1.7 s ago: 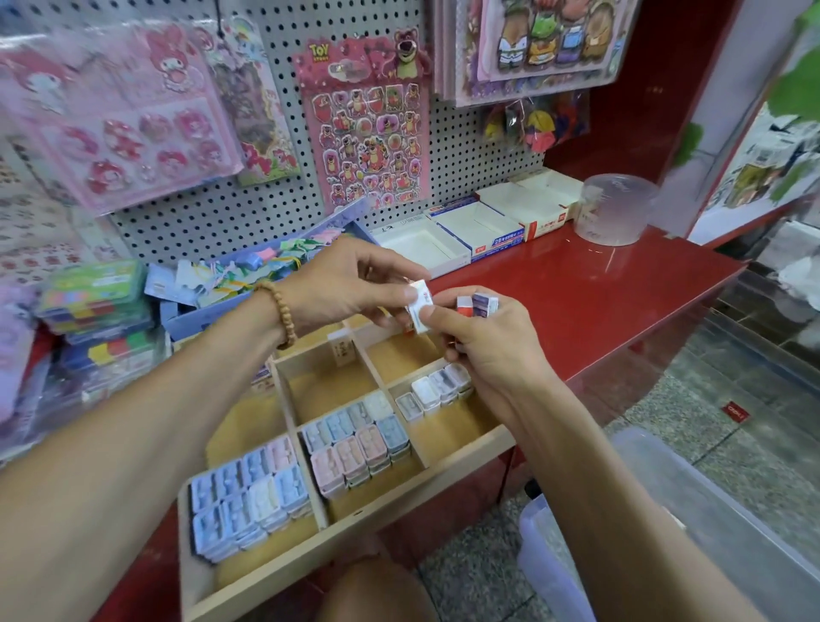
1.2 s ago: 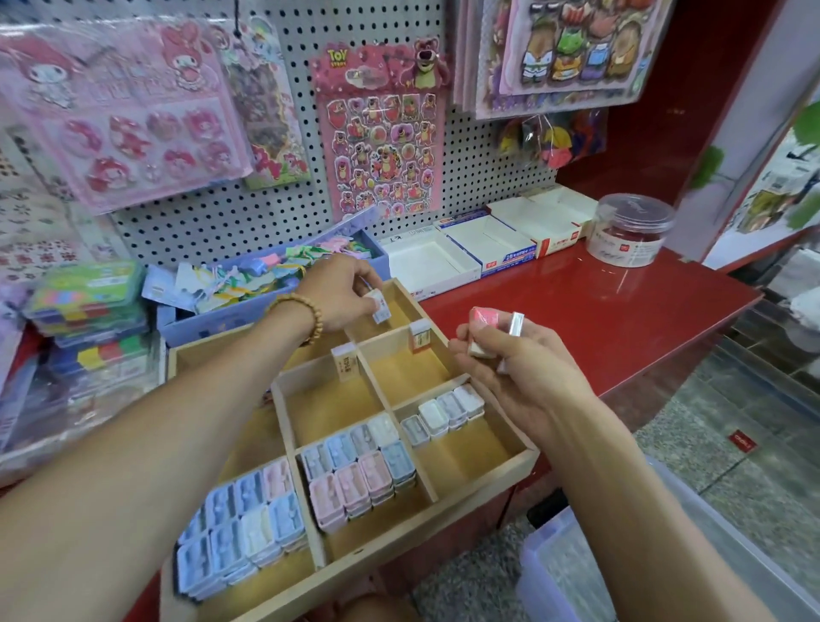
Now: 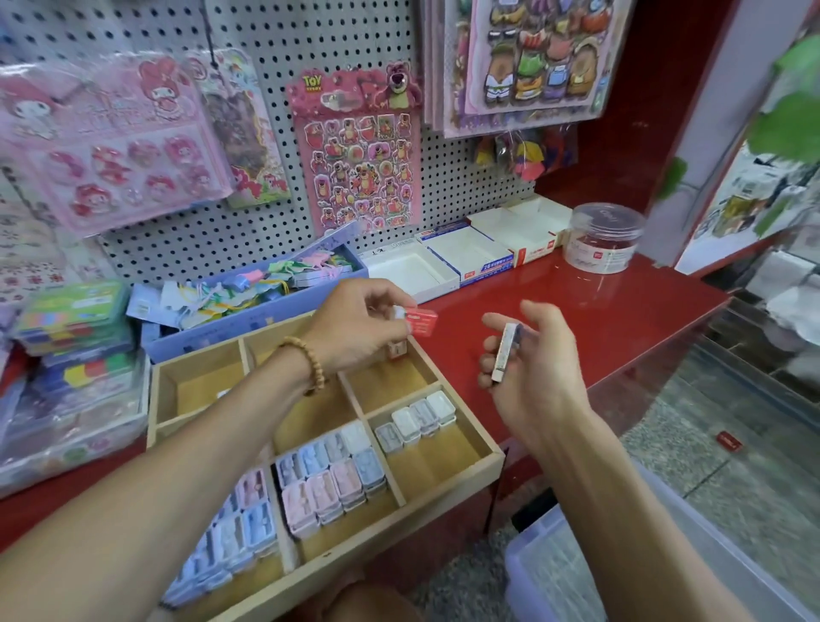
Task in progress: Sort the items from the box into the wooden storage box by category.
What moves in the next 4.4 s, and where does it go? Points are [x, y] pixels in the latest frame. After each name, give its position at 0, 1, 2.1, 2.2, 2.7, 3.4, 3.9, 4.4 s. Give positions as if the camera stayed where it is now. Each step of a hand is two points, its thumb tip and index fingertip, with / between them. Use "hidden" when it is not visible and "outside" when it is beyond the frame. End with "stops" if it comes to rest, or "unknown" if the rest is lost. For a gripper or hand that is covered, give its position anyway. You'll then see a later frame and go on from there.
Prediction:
red-sleeved eraser: [416, 321] [402, 349] stops
blue and white eraser: [506, 351] [476, 361] [219, 421] [229, 410] [237, 404] [231, 428] [231, 428] hidden
left hand: [408, 330]/[415, 314] [415, 328]/[405, 313] [214, 414]/[224, 396] [215, 408]/[225, 394] [244, 409]/[224, 397] [217, 395]/[212, 385] [463, 600]/[477, 595] outside
right hand: [507, 309]/[477, 318] [484, 367]/[500, 360] [409, 392]/[399, 385] [409, 388]/[400, 381] [412, 385]/[404, 379] [472, 390]/[462, 383] outside outside

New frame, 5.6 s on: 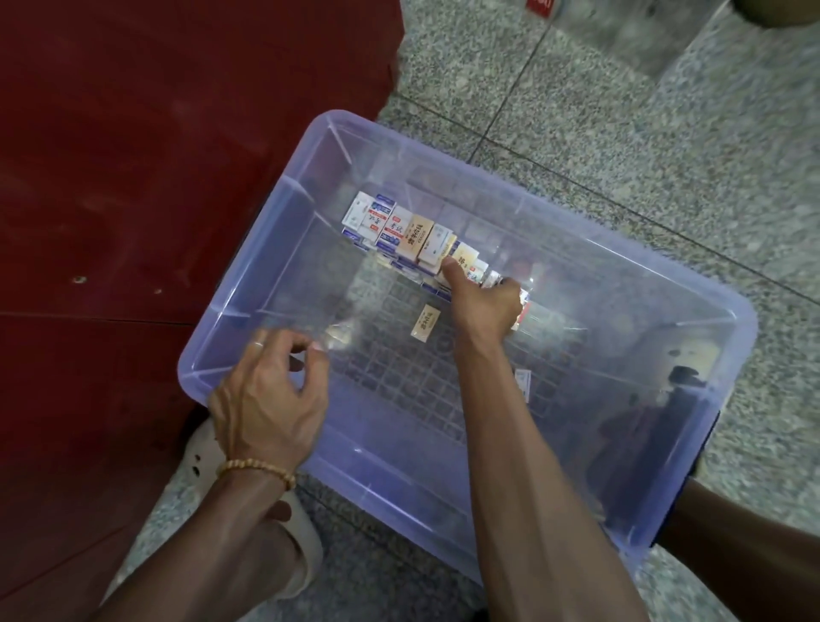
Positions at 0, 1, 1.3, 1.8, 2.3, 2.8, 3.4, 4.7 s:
handful of assorted erasers: [487, 278] [475, 280] [498, 290] [464, 372] hidden hidden hidden hidden
blue and white eraser: hidden hidden [484, 264] [440, 320] hidden hidden hidden hidden
tan eraser: [464, 260] [462, 273] [494, 286] [475, 362] hidden hidden hidden hidden
left hand: [313, 341]/[309, 351] [313, 348]/[311, 355] [318, 350]/[315, 352] [304, 330]/[309, 324] unknown
right hand: [440, 246]/[478, 275] [439, 275]/[458, 274] [473, 288]/[483, 278] [430, 387]/[438, 321] unknown

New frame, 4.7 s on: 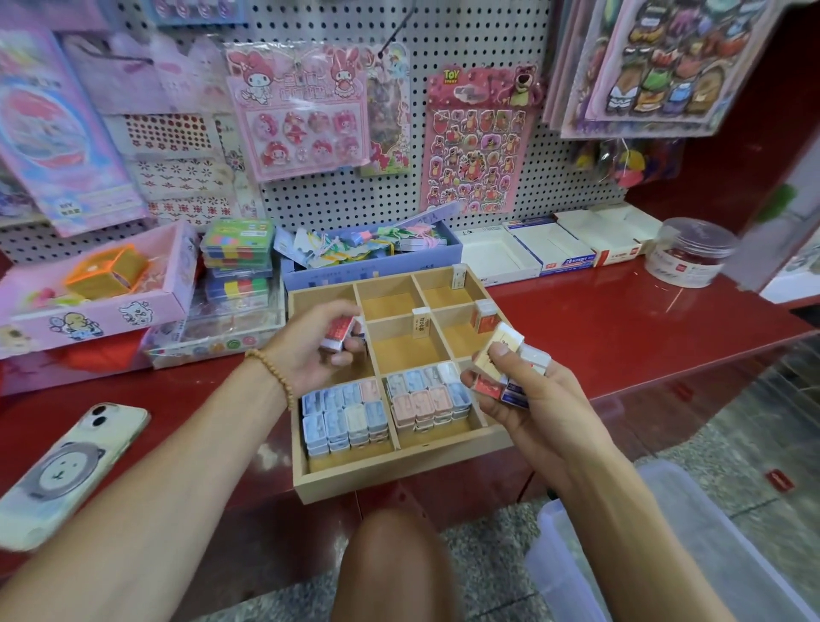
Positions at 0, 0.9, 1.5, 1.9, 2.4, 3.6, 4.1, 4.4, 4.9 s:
handful of assorted erasers: [507, 367] [619, 376] [603, 383] [530, 385] [508, 391] [520, 380] [551, 375] [549, 374] [532, 335]
blue and white eraser: [355, 330] [490, 302] [458, 284] [348, 332] [352, 343] hidden hidden hidden hidden
red-sleeved eraser: [338, 332] [490, 319] stops
tan eraser: [498, 351] [602, 364] [585, 367] [515, 367] [496, 372] [466, 338] [417, 324] stops
white eraser: hidden hidden hidden hidden hidden [506, 359] [538, 355] [532, 352] [504, 326]
red-sleeved eraser: hidden hidden hidden hidden hidden [503, 398] [528, 386] [530, 390] [509, 353]
left hand: [362, 315]/[356, 311] [503, 330]/[486, 300] [476, 285]/[465, 294] [366, 300]/[373, 314] [347, 347]/[355, 333] [467, 331]/[466, 325] [415, 322]/[422, 313] [427, 324]/[427, 309] [503, 313]/[503, 318]
right hand: [492, 345]/[475, 343] [600, 352]/[592, 358] [586, 356]/[568, 366] [510, 358]/[493, 366] [487, 365]/[476, 369] [496, 357]/[488, 359] [529, 355]/[518, 352] [535, 352]/[514, 351] [502, 328]/[500, 321]

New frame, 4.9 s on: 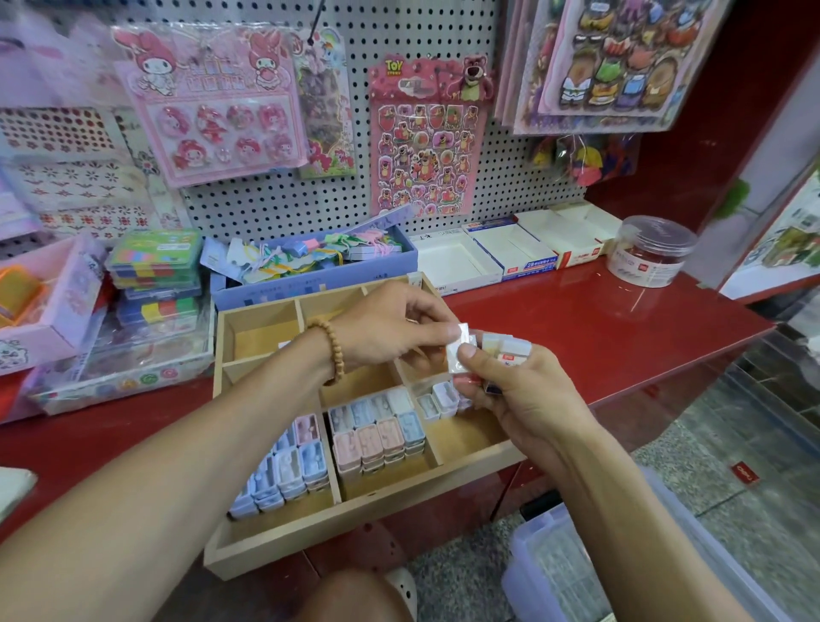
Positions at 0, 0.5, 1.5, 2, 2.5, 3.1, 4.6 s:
handful of assorted erasers: [489, 358] [523, 315] [538, 321] [566, 373] [544, 366] hidden hidden
white eraser: [457, 348] [412, 279] [415, 284] stops
red-sleeved eraser: [464, 381] [501, 310] [489, 318] [454, 343] stops
tan eraser: hidden hidden hidden [551, 366] [531, 364] [370, 337] [377, 348]
blue and white eraser: hidden [542, 317] [545, 322] [572, 377] [553, 367] [483, 348] [288, 387]
left hand: [457, 332]/[457, 337] [414, 273]/[408, 269] [489, 304]/[492, 301] [456, 339]/[457, 328] [467, 306]/[464, 308] [372, 336]/[372, 321] [291, 374]/[296, 363]
right hand: [456, 351]/[453, 343] [497, 311]/[501, 302] [498, 310]/[494, 307] [561, 368]/[543, 354] [539, 363]/[525, 347] [475, 338]/[480, 340] [445, 377]/[436, 380]

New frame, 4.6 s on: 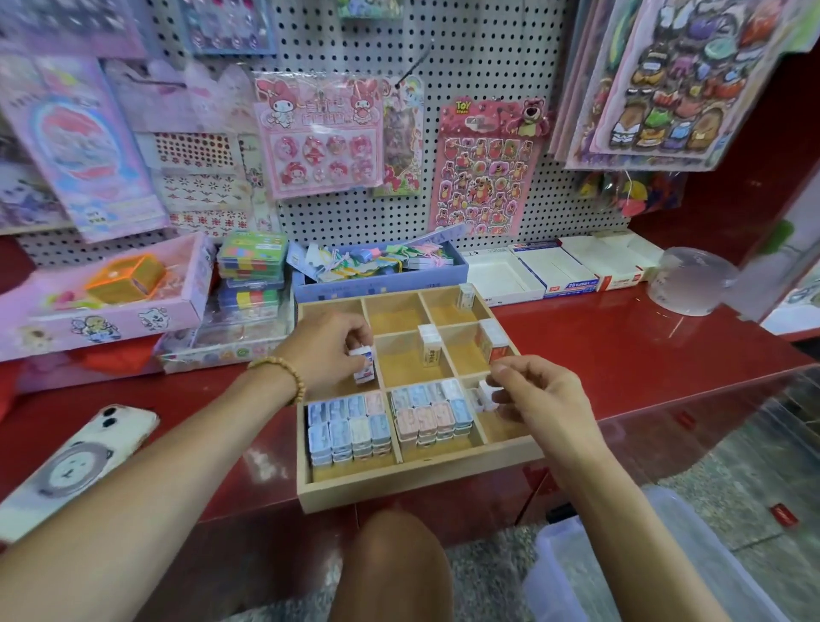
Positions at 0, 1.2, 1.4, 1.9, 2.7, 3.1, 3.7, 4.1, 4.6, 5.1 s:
blue and white eraser: hidden hidden hidden hidden outside outside outside outside outside [802, 607]
left hand: [365, 356]/[370, 347] [461, 343]/[462, 348] [546, 424]/[548, 426] [663, 621]/[658, 612] [632, 617]/[613, 596] [640, 619]/[616, 592] [640, 620]/[613, 596] [639, 617]/[615, 597] [746, 601]/[730, 591] [788, 592]/[781, 581]
right hand: [496, 368]/[488, 370] [714, 449]/[702, 435] outside/[805, 509] outside outside outside outside outside outside [770, 617]/[760, 578]

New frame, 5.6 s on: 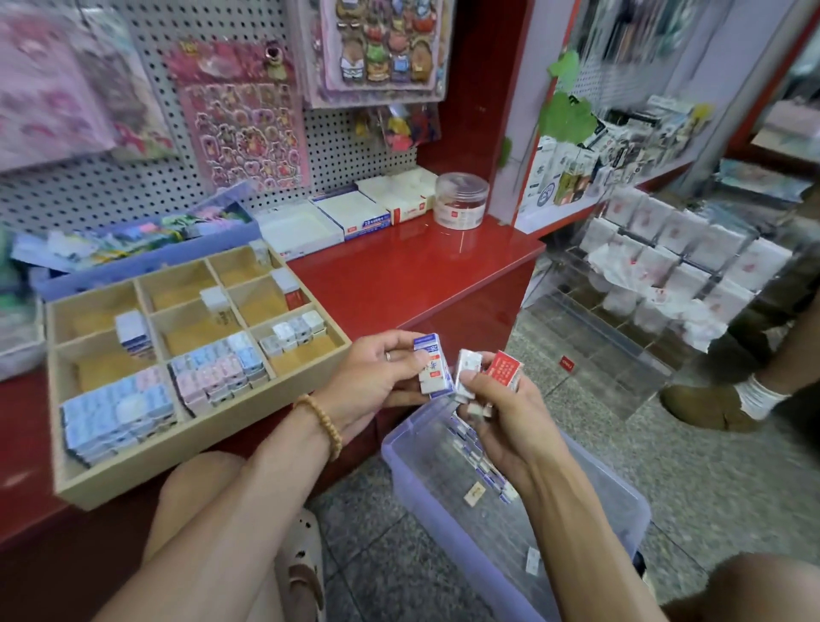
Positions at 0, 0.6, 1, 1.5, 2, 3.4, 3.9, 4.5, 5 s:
handful of red and white erasers: [488, 378] [307, 318] [269, 321] [276, 323] [261, 312] [332, 257] [323, 279] [346, 288] [336, 290]
blue and white eraser: [432, 364] [155, 321] [116, 337] [136, 342] [129, 332] stops
white eraser: [468, 372] [285, 319] [248, 324] [254, 325] [233, 325] hidden hidden [246, 240] [246, 240]
red-sleeved eraser: hidden hidden hidden hidden hidden [315, 261] [268, 259] [292, 280] hidden
left hand: [426, 361]/[434, 347] [149, 313]/[149, 282] [115, 350]/[123, 332] [141, 347]/[132, 335] [230, 296]/[239, 299] [295, 228]/[294, 242] [265, 246]/[278, 234] [304, 294]/[297, 280] [325, 277]/[326, 270]
right hand: [456, 380]/[467, 365] [277, 321]/[280, 307] [239, 326]/[244, 313] [246, 327]/[254, 313] [218, 330]/[234, 305] [307, 268]/[315, 256] [289, 300]/[303, 287] [313, 307]/[332, 295] [291, 299]/[307, 289]

